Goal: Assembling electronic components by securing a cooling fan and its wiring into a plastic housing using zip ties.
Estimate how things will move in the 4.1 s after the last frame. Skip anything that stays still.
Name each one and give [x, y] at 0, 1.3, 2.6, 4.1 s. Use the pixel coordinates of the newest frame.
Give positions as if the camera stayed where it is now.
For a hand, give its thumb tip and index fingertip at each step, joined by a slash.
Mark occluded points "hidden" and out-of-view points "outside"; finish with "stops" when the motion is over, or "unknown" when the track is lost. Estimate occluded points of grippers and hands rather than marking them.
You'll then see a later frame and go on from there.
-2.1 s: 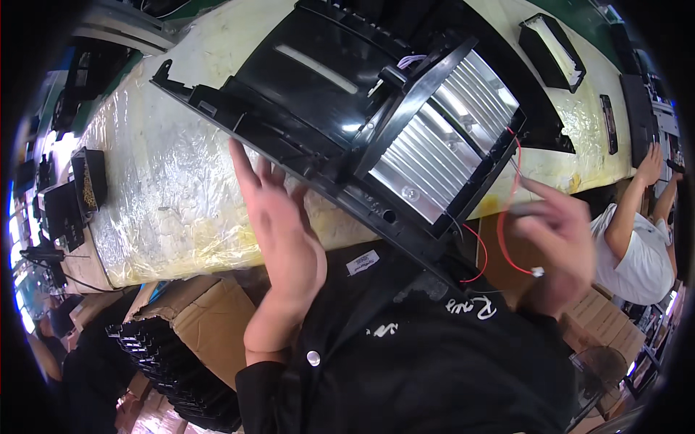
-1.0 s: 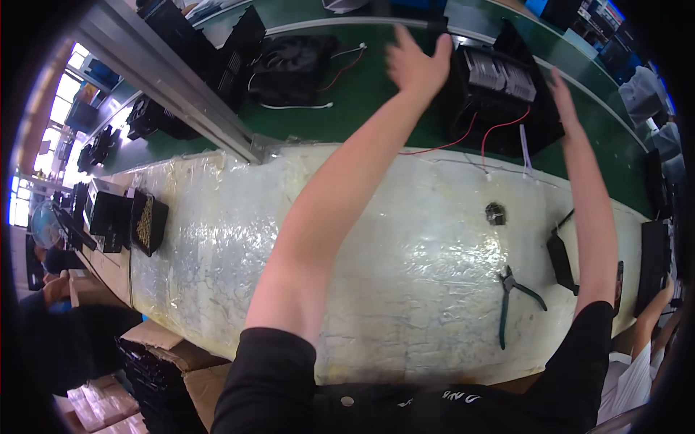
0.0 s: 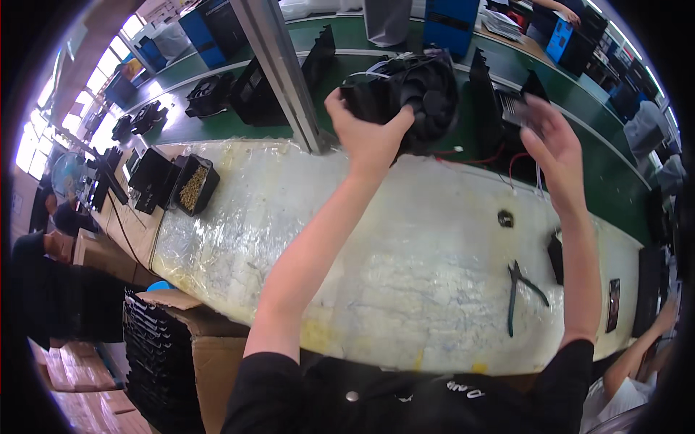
black cooling fan module with wires: [410, 100] [436, 351] [431, 301] [392, 307]
white zip tie: hidden hidden [597, 233] [376, 269]
left hand: [410, 108]/[350, 86] [363, 338]/[364, 314] [349, 284]/[349, 267] [358, 296]/[362, 279]
right hand: [524, 136]/[525, 102] [471, 319]/[485, 245] [596, 232]/[589, 232] [381, 250]/[379, 243]

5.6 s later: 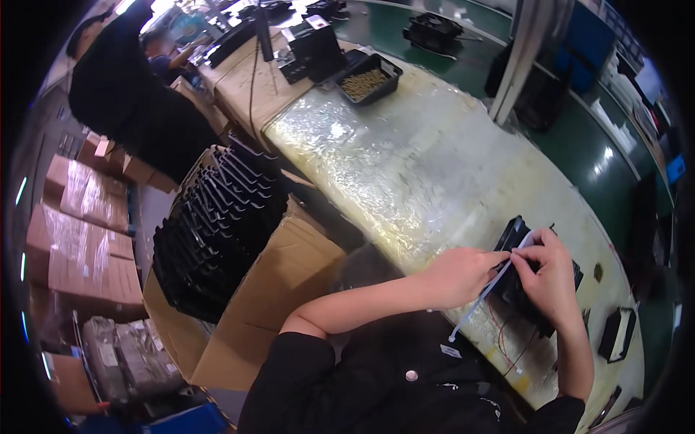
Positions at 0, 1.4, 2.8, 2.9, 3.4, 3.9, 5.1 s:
green-handled cutting pliers: [586, 320] [586, 320] [586, 320] [586, 320] [586, 320] [586, 320] [587, 351]
white zip tie: [510, 256] [491, 260] [489, 273] [490, 274] [496, 282] [492, 282] [467, 263]
left hand: [493, 274]/[504, 256] [503, 265]/[506, 244] [504, 263]/[503, 243] [505, 264]/[504, 244] [501, 277]/[506, 273] [495, 274]/[498, 271] [495, 265]/[499, 257]
right hand: [519, 260]/[522, 252] [522, 258]/[516, 241] [518, 261]/[517, 253] [517, 263]/[518, 256] [517, 279]/[522, 269] [511, 294]/[519, 289] [572, 349]/[585, 338]

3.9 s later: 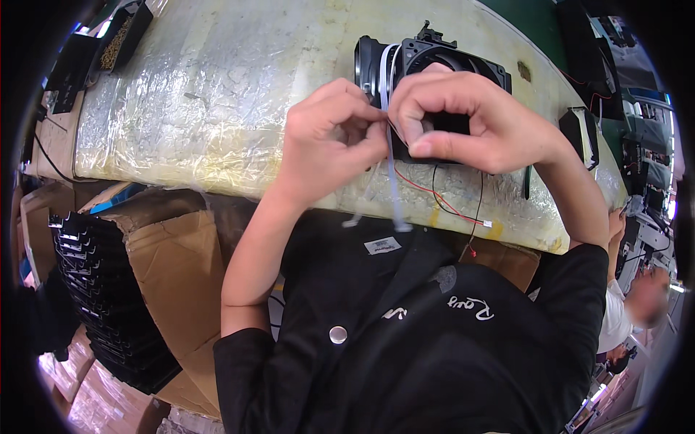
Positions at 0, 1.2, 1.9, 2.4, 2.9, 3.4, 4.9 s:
black cooling fan module with wires: [437, 100] [444, 106] [430, 99] [437, 97] [445, 108] [445, 108] [563, 237]
green-handled cutting pliers: [527, 182] [558, 168] [438, 116] [424, 123] [561, 142] [537, 138] [537, 138]
white zip tie: [393, 126] [350, 121] [339, 110] [347, 102] [421, 95] hidden hidden
left hand: [379, 126]/[381, 121] [370, 116]/[369, 103] [357, 108]/[353, 102] [364, 103]/[361, 100] [246, 206]/[248, 203] [278, 232]/[273, 236] [367, 82]/[335, 48]
right hand: [417, 148]/[426, 134] [538, 172]/[548, 155] [492, 144]/[449, 89] [484, 160]/[445, 109] [550, 145]/[564, 129] [478, 170]/[487, 126] [574, 277]/[573, 250]

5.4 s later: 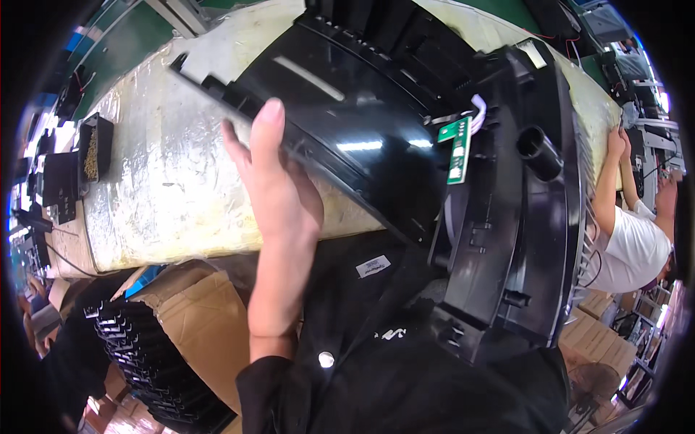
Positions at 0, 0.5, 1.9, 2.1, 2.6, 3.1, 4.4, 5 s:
black cooling fan module with wires: [510, 201] [465, 165] [441, 161] [437, 159] [427, 159] [422, 130] outside outside
black plastic housing shell: [342, 103] [317, 103] [320, 120] [318, 122] [314, 122] [335, 95] outside outside
left hand: [270, 105]/[247, 110] [284, 144]/[250, 122] [284, 158]/[260, 123] [282, 163]/[258, 127] [272, 155]/[262, 127] [243, 123]/[277, 95] outside outside
right hand: [536, 196]/[533, 198] [534, 182]/[482, 151] [498, 180]/[467, 157] [498, 177]/[462, 149] [490, 171]/[462, 154] [490, 179]/[444, 164] outside outside

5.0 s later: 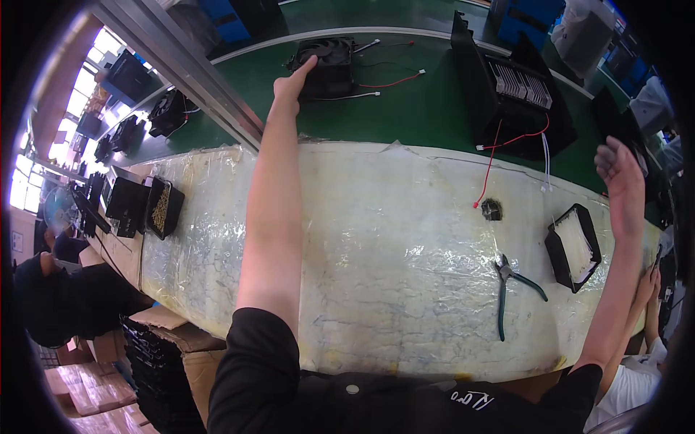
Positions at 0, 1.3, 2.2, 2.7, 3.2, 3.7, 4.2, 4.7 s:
black cooling fan module with wires: [324, 67] [378, 68] [430, 375] [412, 337] [386, 305] [382, 302] [388, 305] [396, 310]
left hand: [309, 57]/[298, 78] [364, 78]/[312, 66] [362, 399]/[317, 364] [335, 355]/[333, 332] [328, 330]/[329, 307] [324, 325]/[325, 300] [329, 327]/[325, 300] [347, 334]/[349, 317]
right hand: [622, 151]/[605, 137] [539, 241]/[542, 207] [457, 408]/[507, 311] [436, 346]/[459, 278] [512, 293]/[549, 248] [566, 228]/[568, 227] [594, 227]/[591, 224] [358, 337]/[353, 325]

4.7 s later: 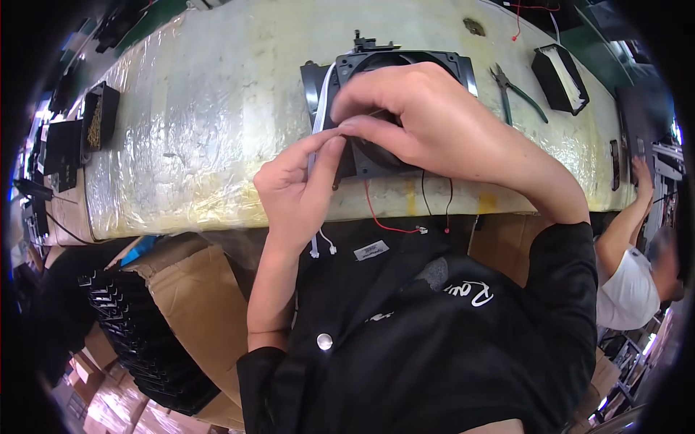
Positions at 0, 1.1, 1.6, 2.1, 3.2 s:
black cooling fan module with wires: [391, 109] [392, 121] [388, 122] [389, 121] [376, 123]
white zip tie: hidden [333, 93] [332, 92] [333, 92] [314, 112]
left hand: [337, 145]/[334, 124] [314, 142]/[313, 120] [318, 146]/[314, 122] [318, 146]/[315, 122] [314, 161]/[328, 134]
right hand: [358, 129]/[347, 114] [332, 54]/[329, 56] [330, 55]/[331, 56] [331, 55]/[332, 56] [330, 118]/[333, 105]

